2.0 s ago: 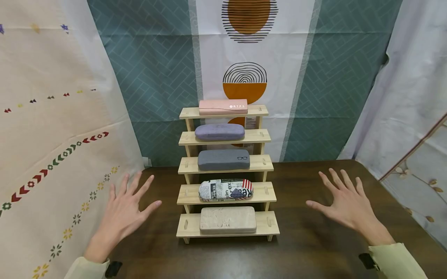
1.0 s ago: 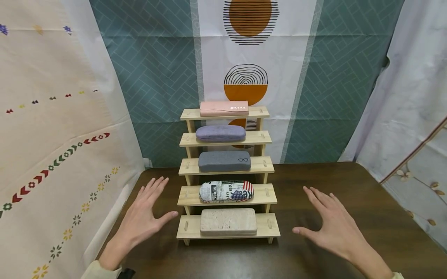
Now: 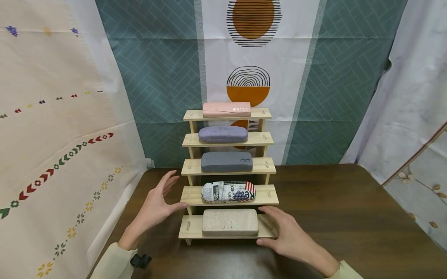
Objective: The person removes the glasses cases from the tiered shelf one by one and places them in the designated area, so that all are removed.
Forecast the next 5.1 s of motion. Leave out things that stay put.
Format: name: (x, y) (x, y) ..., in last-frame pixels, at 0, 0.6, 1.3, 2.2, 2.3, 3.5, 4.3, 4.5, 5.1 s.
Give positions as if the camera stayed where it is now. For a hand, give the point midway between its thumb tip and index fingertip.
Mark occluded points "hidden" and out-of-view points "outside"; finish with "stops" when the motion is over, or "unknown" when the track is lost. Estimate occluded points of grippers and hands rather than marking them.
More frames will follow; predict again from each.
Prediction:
right hand: (256, 225) (251, 223) (249, 222) (246, 223) (246, 223) (244, 225) (246, 225) stops

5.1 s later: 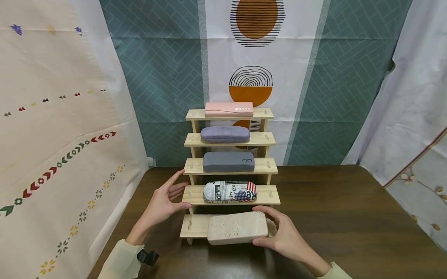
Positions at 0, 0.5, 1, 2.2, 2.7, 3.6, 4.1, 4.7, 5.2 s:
beige glasses case: (238, 228) (245, 226) (262, 219) (315, 186) (316, 182) (313, 187) stops
right hand: (250, 225) (259, 223) (277, 216) (331, 187) (330, 183) (324, 186) (321, 185) stops

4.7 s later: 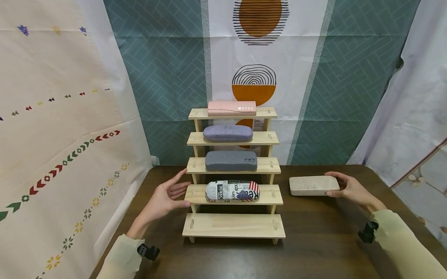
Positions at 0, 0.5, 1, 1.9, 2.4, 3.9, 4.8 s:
beige glasses case: (314, 186) (314, 188) (312, 187) (312, 184) (307, 180) stops
right hand: (325, 184) (323, 187) (322, 187) (322, 183) (318, 179) (320, 175) (311, 189)

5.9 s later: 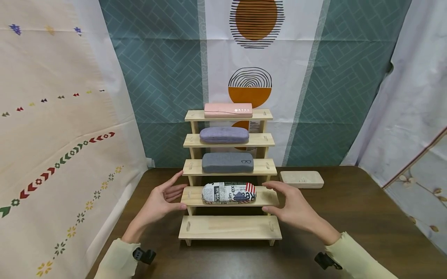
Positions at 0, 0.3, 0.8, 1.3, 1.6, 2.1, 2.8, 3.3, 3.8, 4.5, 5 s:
newspaper and flag print glasses case: (229, 193) (229, 193) (229, 193) (229, 193) (229, 194) (230, 193) (230, 193) (233, 195) (241, 196) (266, 194) (291, 191)
right hand: (261, 196) (253, 193) (244, 193) (242, 192) (242, 193) (242, 193) (241, 193) (243, 194) (252, 194) (279, 192) (305, 189)

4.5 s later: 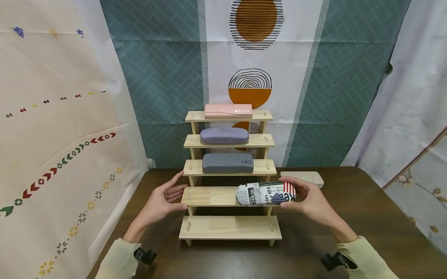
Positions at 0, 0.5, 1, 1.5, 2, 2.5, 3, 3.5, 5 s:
newspaper and flag print glasses case: (265, 194) (291, 191) (315, 190) (323, 194) (315, 196) (309, 195) stops
right hand: (278, 192) (304, 189) (328, 189) (332, 192) (324, 193) (319, 193) stops

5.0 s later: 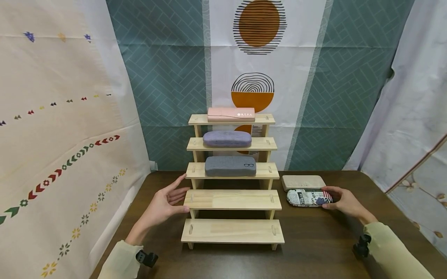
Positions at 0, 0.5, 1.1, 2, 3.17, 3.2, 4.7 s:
right hand: (320, 199) (324, 197) (305, 197) (260, 173) (240, 164) stops

